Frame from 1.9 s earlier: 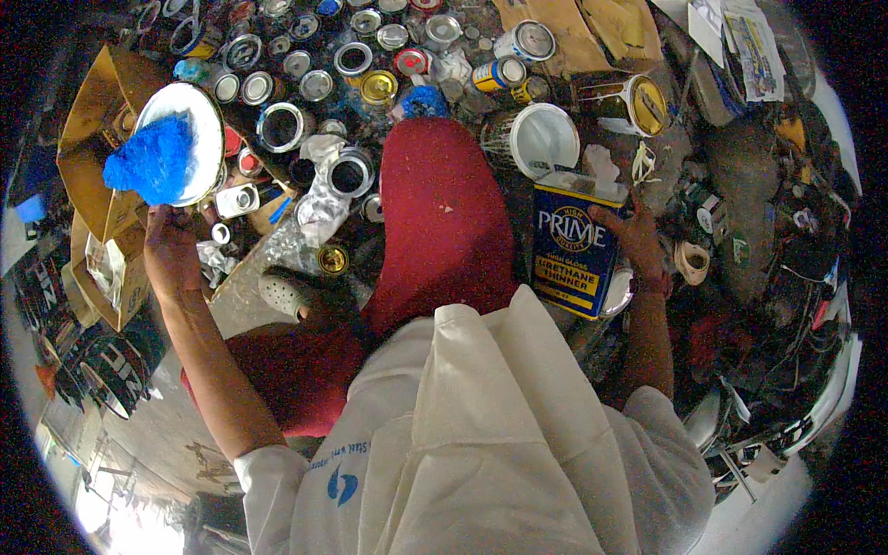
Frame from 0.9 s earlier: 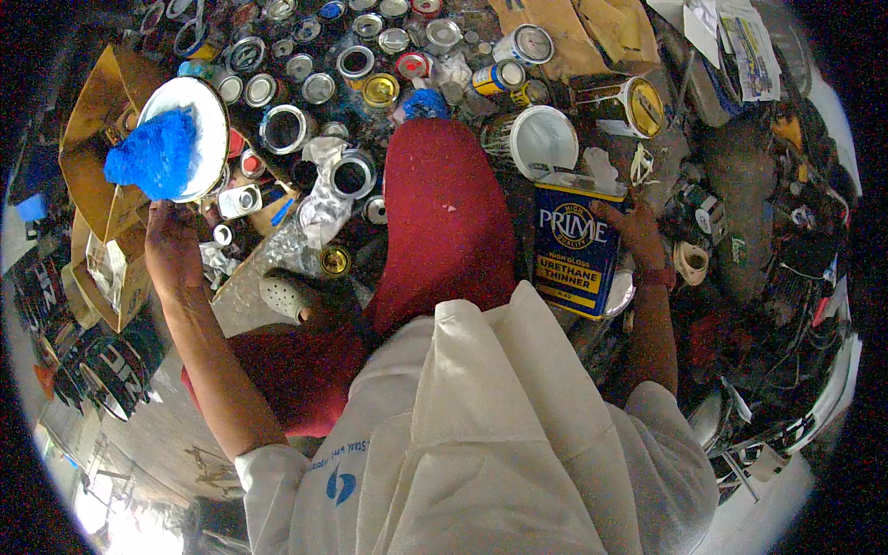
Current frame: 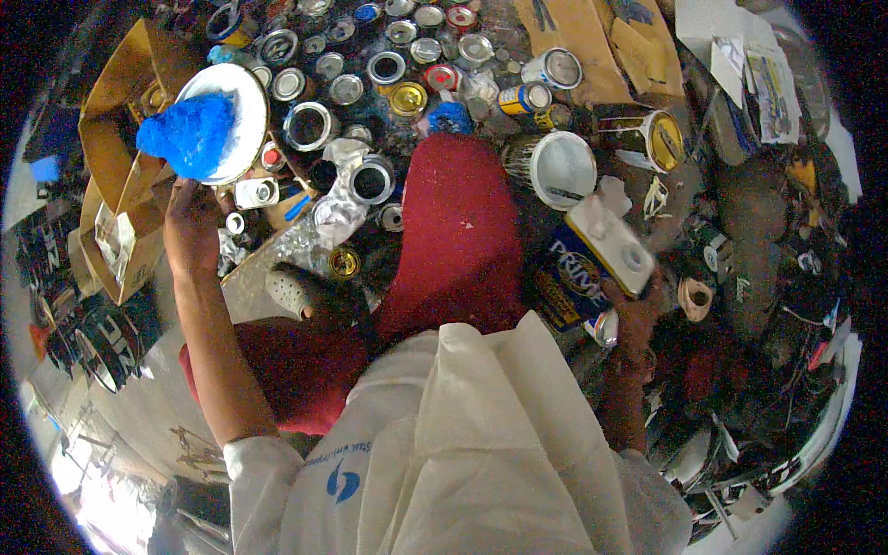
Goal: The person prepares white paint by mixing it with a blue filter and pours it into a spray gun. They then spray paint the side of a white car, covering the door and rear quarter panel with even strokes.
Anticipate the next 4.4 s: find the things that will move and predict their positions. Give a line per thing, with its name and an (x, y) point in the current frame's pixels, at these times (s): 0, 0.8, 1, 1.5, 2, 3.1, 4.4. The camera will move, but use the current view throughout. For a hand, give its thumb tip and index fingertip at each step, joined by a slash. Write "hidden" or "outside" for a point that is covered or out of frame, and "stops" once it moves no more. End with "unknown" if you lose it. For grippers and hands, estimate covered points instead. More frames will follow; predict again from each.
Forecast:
blue mesh filter: (189, 135) (160, 227) (164, 267) (160, 261) (153, 213) (77, 452) (185, 545)
white paint can lid: (230, 122) (196, 200) (198, 237) (195, 239) (184, 194) (65, 437) (174, 535)
blue Prime urethane thinner can: (588, 266) outside outside (517, 24) hidden outside hidden
open can of white paint: (558, 169) (558, 169) (558, 169) (558, 169) (558, 169) (651, 133) (90, 428)
metal stirring stick: (565, 193) (565, 193) (565, 193) (565, 193) (565, 193) hidden (83, 435)
left hand: (192, 181)/(201, 171) (173, 274)/(174, 260) (178, 305)/(176, 290) (184, 306)/(184, 293) (176, 265)/(178, 248) (102, 480)/(97, 464) (191, 549)/(189, 546)
right hand: (609, 283)/(641, 256) outside outside outside (572, 207)/(550, 208) (539, 180)/(518, 192) (83, 439)/(87, 429)

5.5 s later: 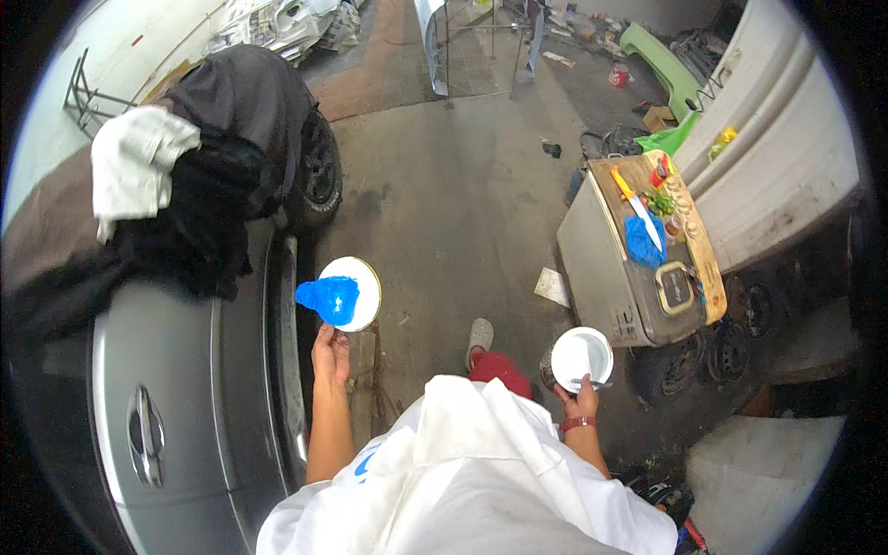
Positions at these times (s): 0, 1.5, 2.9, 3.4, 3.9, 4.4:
blue mesh filter: (329, 298) (526, 29) outside outside outside (507, 0)
white paint can lid: (354, 291) (537, 33) outside outside outside (512, 2)
open can of white paint: (580, 359) (598, 115) (621, 35) (584, 5) outside (532, 16)
metal stirring stick: (592, 383) (603, 124) (631, 39) (592, 7) outside (540, 17)
left hand: (329, 325)/(331, 316) (514, 31)/(517, 32) outside outside outside outside/(509, 1)
right hand: (588, 373)/(582, 373) (602, 114)/(598, 124) (626, 34)/(624, 40) (589, 4)/(587, 9) outside/(553, 2) (536, 15)/(536, 20)

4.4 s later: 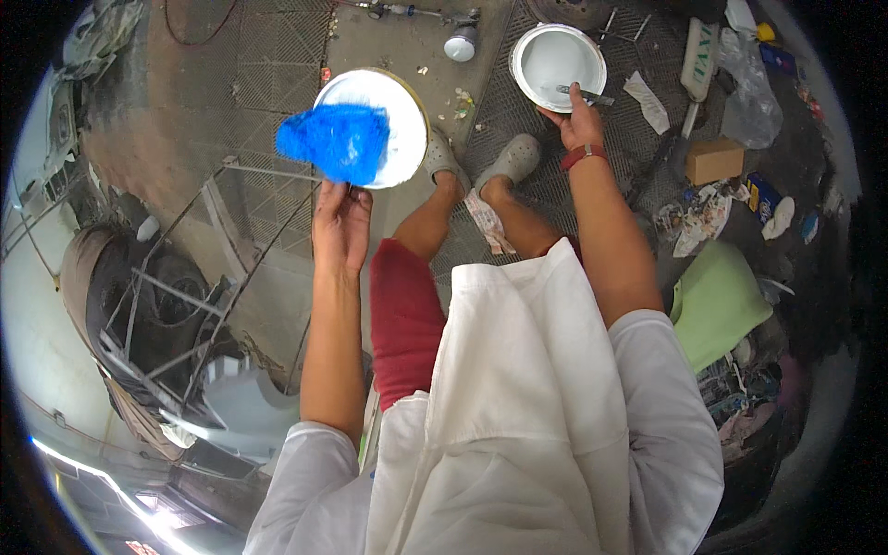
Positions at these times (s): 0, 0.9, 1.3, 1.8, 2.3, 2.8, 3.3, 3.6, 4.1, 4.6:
blue mesh filter: (336, 142) outside (417, 3) (433, 7) (438, 7) (438, 4) (439, 4) (442, 5) (449, 10) (453, 10)
white paint can lid: (377, 125) outside (442, 6) (457, 12) (463, 12) (461, 10) (461, 10) (465, 10) (476, 15) (480, 18)
metal stirring stick: (586, 94) (584, 76) (547, 65) (542, 53) (542, 51) (545, 51) (544, 53) (567, 54) (567, 64) (569, 54)
left hand: (338, 184)/(338, 163) (414, 1)/outside (415, 17)/(420, 13) (412, 14)/(417, 11) (418, 12)/(422, 11) stops
right hand: (572, 84)/(563, 85) (567, 68)/(574, 73) (554, 59)/(559, 61) (545, 55)/(545, 55) (549, 55)/(549, 54) (554, 55)/(552, 53) (554, 58)/(551, 56) (571, 56)/(572, 54) (569, 61)/(572, 66) (570, 56)/(572, 57)

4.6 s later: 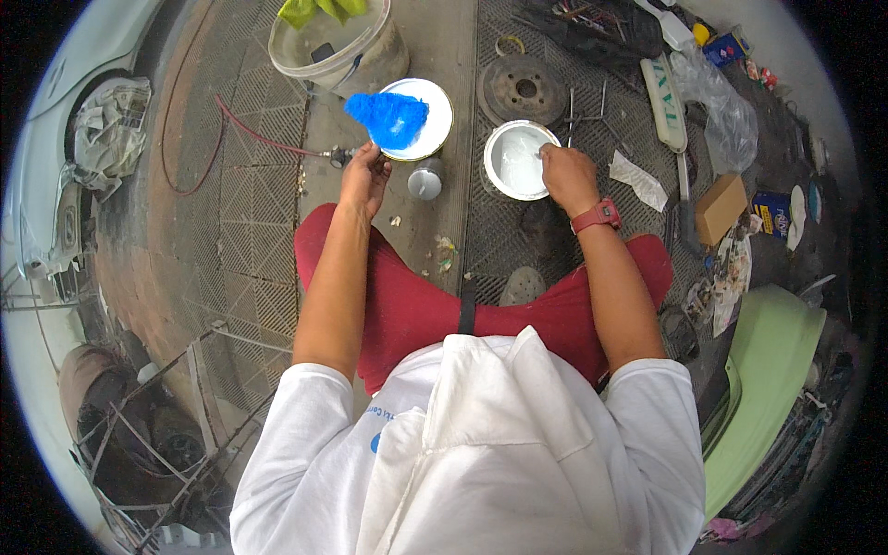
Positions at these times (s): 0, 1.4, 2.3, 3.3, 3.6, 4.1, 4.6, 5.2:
blue mesh filter: (388, 118) (470, 236) (474, 218) stops
white paint can lid: (419, 119) (477, 250) (484, 226) stops
open can of white paint: (522, 160) (522, 160) (522, 160) (522, 160) (523, 163) (531, 162) (589, 148) (592, 149)
metal stirring stick: (541, 153) (513, 169) (541, 159) (543, 163) (619, 164) stops
spray gun with metal cup: (416, 175) (416, 175) (416, 175) (420, 175) (412, 149) (423, 134) (433, 143) (461, 149)
round spray gun cup lid: (423, 183) (423, 183) (423, 183) (426, 194) (417, 148) (423, 130) (446, 141) (480, 154)
left hand: (373, 144)/(379, 140) (450, 242)/(451, 242) (454, 232)/(441, 223) (407, 175)/(404, 163) (389, 159)/(388, 157) (401, 143)/(393, 144) (419, 146)/(412, 141) (449, 156)/(440, 142)
right hand: (542, 153)/(546, 155) (521, 163)/(521, 169) (543, 157)/(545, 162) (554, 152)/(559, 150) (545, 167)/(559, 177) (553, 167)/(547, 167) (605, 162)/(595, 165) (582, 160)/(594, 168)

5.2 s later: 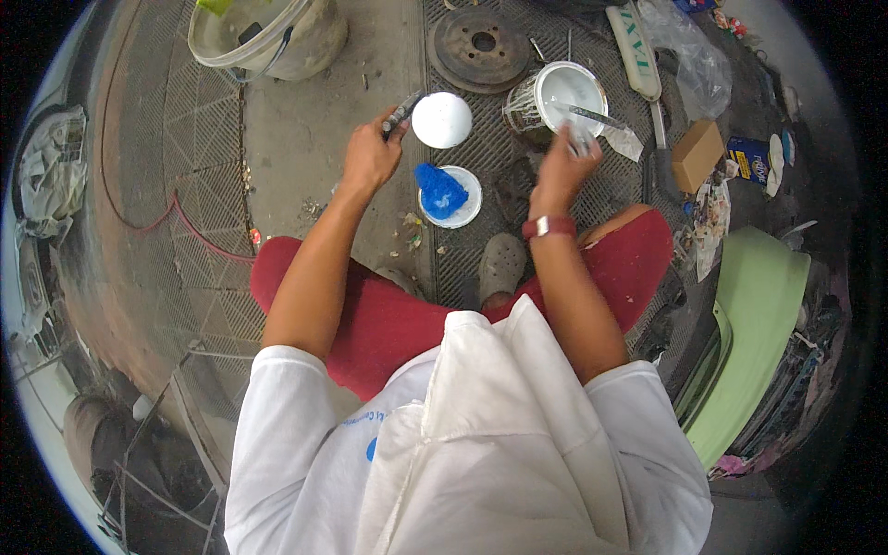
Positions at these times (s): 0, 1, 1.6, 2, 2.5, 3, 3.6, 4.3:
spray gun with metal cup: (420, 118) (429, 106) (399, 107) (375, 128) (359, 130) (382, 121) (477, 135) (581, 144)
round spray gun cup lid: (441, 119) (454, 106) (576, 177) (571, 123) (476, 54) (477, 61) stops
left hand: (404, 126)/(392, 111) (403, 125)/(392, 111) (377, 127)/(367, 120) (346, 155)/(328, 145) (348, 170)/(326, 151) (348, 179)/(319, 154) (347, 175)/(302, 163) (295, 199)/(259, 173)
right hand: (559, 116)/(569, 122) (443, 130)/(450, 86) (574, 165)/(596, 197) (540, 125)/(603, 136) (458, 62)/(503, 47) (454, 71)/(494, 49) (562, 76)/(609, 53) (673, 161)/(692, 174)

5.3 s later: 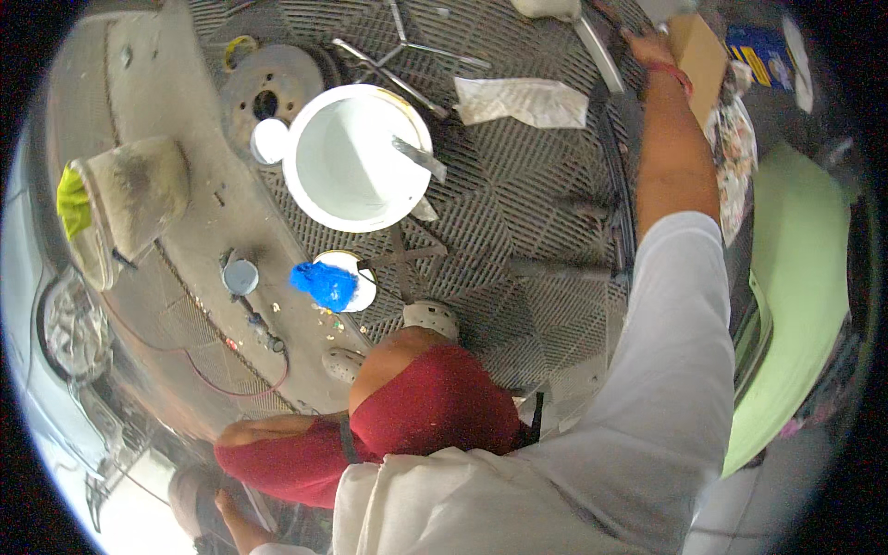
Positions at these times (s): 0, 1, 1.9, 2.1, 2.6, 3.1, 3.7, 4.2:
open can of white paint: (358, 158) (358, 158) (360, 149) (349, 166) (572, 205) (585, 171) (571, 172) (571, 172)
spray gun with metal cup: (243, 289) (243, 289) (243, 289) (243, 289) (243, 289) (243, 289) (257, 247) (234, 238)
clear plastic bag: (631, 14) (553, 137) (534, 159) stops
left hand: (215, 475)/(214, 474) (239, 255)/(230, 221) (252, 146)/(304, 128) (224, 185)/(288, 147) (410, 176)/(474, 133) (521, 139)/(536, 141) (259, 277)/(248, 276) (230, 272)/(232, 253)
right hand: (618, 28)/(641, 20) (456, 261)/(463, 254) (426, 193)/(437, 126) (426, 207)/(438, 131) (609, 261)/(650, 187) (606, 223)/(628, 178) (502, 283)/(518, 257) (404, 279)/(385, 242)

